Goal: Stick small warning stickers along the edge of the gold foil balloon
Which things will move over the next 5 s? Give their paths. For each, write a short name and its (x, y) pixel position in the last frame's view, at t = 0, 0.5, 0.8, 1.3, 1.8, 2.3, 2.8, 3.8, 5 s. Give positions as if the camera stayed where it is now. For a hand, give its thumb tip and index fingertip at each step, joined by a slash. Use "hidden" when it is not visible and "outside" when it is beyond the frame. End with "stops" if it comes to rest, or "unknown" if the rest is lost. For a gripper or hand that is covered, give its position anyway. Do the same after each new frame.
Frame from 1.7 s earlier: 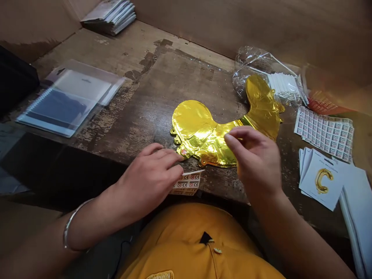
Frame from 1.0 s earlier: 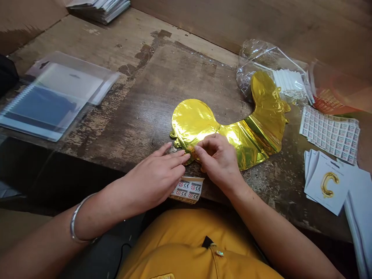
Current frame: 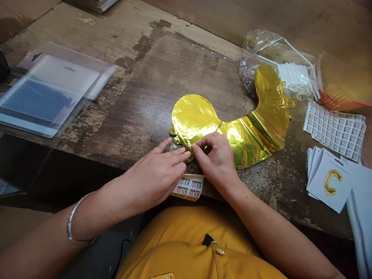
sheet of CE warning stickers: (187, 187) (184, 190) (184, 184) (196, 191) (194, 191) (193, 191) (198, 194) (182, 211) (179, 211)
gold foil letter balloon: (239, 138) (239, 138) (249, 139) (256, 135) (254, 132) (271, 114) (275, 110) stops
left hand: (179, 174)/(182, 174) (180, 175)/(181, 177) (173, 171)/(171, 173) (190, 177)/(185, 177) (194, 173)/(189, 175) (193, 171)/(188, 176) (195, 189)/(190, 187) (195, 186)/(189, 185) (194, 182)/(189, 182)
right hand: (195, 145)/(197, 149) (195, 160)/(187, 147) (198, 150)/(196, 152) (202, 137)/(206, 146) (224, 135)/(222, 140) (307, 100)/(309, 98) (209, 186)/(207, 190) (206, 189)/(197, 185) (200, 185)/(195, 175)

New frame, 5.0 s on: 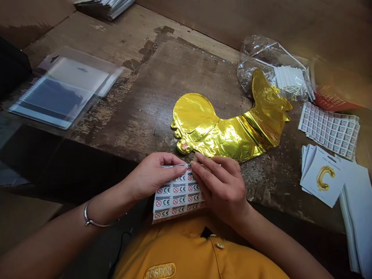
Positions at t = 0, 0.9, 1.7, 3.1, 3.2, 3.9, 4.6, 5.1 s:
sheet of CE warning stickers: (178, 195) (181, 195) (191, 183) (190, 182) (190, 182) (190, 179) (194, 182) (192, 182)
gold foil letter balloon: (232, 137) (232, 137) (232, 137) (232, 137) (232, 137) (241, 133) (242, 127) (233, 120)
small warning sticker: hidden (191, 166) (196, 139) (188, 140) (188, 140) hidden hidden hidden
left hand: (192, 169)/(188, 170) (192, 170)/(188, 170) (182, 169)/(184, 171) (181, 167)/(184, 170) (181, 167)/(184, 170) (177, 166)/(180, 167) (192, 162)/(192, 164) (190, 160)/(188, 163)
right hand: (197, 173)/(193, 163) (202, 176)/(195, 170) (198, 135)/(200, 140) (191, 138)/(198, 138) (192, 136)/(200, 133) (198, 141)/(197, 146) (203, 124)/(209, 134) (238, 112)/(239, 113)

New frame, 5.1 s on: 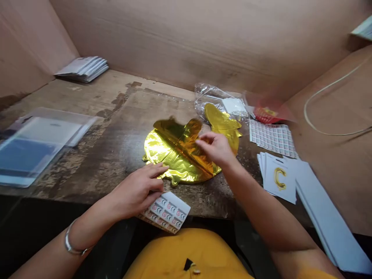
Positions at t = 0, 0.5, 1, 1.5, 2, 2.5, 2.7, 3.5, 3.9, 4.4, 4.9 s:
sheet of CE warning stickers: (166, 212) (166, 210) (172, 211) (174, 214) (161, 222) (161, 222) (160, 222) (159, 218) (158, 217) (169, 209) (169, 207)
gold foil letter balloon: (195, 146) (224, 132) stops
small warning sticker: hidden hidden hidden hidden hidden hidden hidden (163, 198) (165, 203) (166, 166) (162, 169)
left hand: (162, 190)/(162, 193) (161, 191)/(163, 192) (160, 203)/(158, 196) (161, 198)/(161, 204) (166, 204)/(166, 207) (162, 201)/(165, 204) (161, 199)/(164, 206) (161, 199)/(165, 203) (159, 199)/(164, 203) (158, 194)/(163, 191) (156, 193)/(163, 189)
right hand: (197, 139)/(198, 140) (237, 124)/(236, 123) (181, 195)/(185, 200) (183, 199)/(187, 204) (169, 203)/(165, 200) (171, 205)/(164, 203) (169, 203)/(165, 200) (171, 204)/(164, 198) (173, 202)/(168, 203) (167, 163)/(169, 167) (164, 165)/(166, 169)

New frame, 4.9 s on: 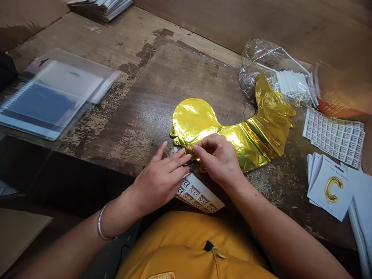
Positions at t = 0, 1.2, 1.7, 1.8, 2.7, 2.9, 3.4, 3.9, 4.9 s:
sheet of CE warning stickers: (197, 195) (196, 197) (194, 195) (195, 195) (199, 195) (198, 194) (199, 194) (197, 205) (189, 214)
gold foil letter balloon: (241, 142) (241, 142) (243, 140) (242, 138) (243, 111) (275, 107) (274, 114) stops
left hand: (183, 176)/(190, 172) (183, 176)/(189, 173) (180, 174)/(185, 170) (180, 173)/(185, 169) (190, 173)/(195, 170) (189, 172)/(195, 170) (199, 175)/(200, 176) (198, 189)/(193, 190) (201, 192)/(193, 185)
right hand: (195, 146)/(196, 151) (208, 142)/(201, 137) (197, 151)/(201, 158) (196, 146)/(209, 158) (269, 109)/(268, 109) (315, 94)/(309, 99) (212, 193)/(208, 186) (201, 185)/(197, 177) (196, 196)/(185, 192)

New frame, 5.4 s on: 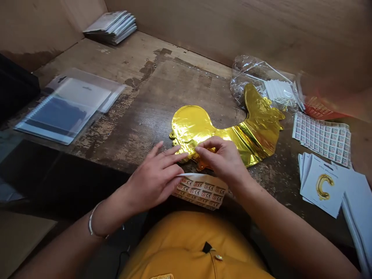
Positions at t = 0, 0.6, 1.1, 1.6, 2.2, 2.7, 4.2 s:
sheet of CE warning stickers: (199, 191) (194, 189) (194, 189) (194, 189) (193, 189) (193, 190) (207, 194)
left hand: (180, 178)/(184, 178) (178, 174)/(181, 173) (178, 174)/(182, 172) (178, 174)/(181, 172) (178, 174)/(182, 172) (178, 173)/(182, 172) (193, 172)/(192, 174)
right hand: (198, 145)/(199, 148) (191, 147)/(194, 152) (192, 148)/(195, 154) (190, 147)/(194, 153) (189, 149)/(192, 155) (206, 147)/(198, 143) (227, 142)/(222, 143)

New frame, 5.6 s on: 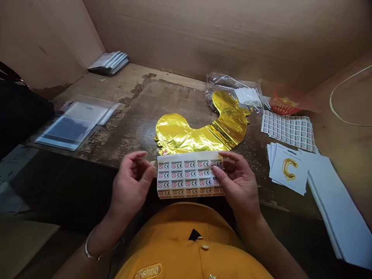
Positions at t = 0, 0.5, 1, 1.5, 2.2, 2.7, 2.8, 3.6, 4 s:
sheet of CE warning stickers: (189, 175) (188, 179) (182, 173) (183, 188) (178, 185) (177, 179) (175, 185) (160, 195) (158, 200)
left hand: (157, 165)/(146, 152) (171, 183)/(170, 174) (165, 180)/(166, 180) (166, 177)/(161, 179) (179, 174)/(179, 175) (177, 175)/(174, 179) (177, 174)/(176, 178) stops
right hand: (214, 166)/(218, 154) (207, 181)/(207, 169) (208, 182)/(207, 183) (207, 177)/(207, 179) (189, 173)/(189, 176) (186, 173)/(184, 177) (184, 174)/(183, 178) (183, 170)/(182, 170) (183, 175)/(179, 173)

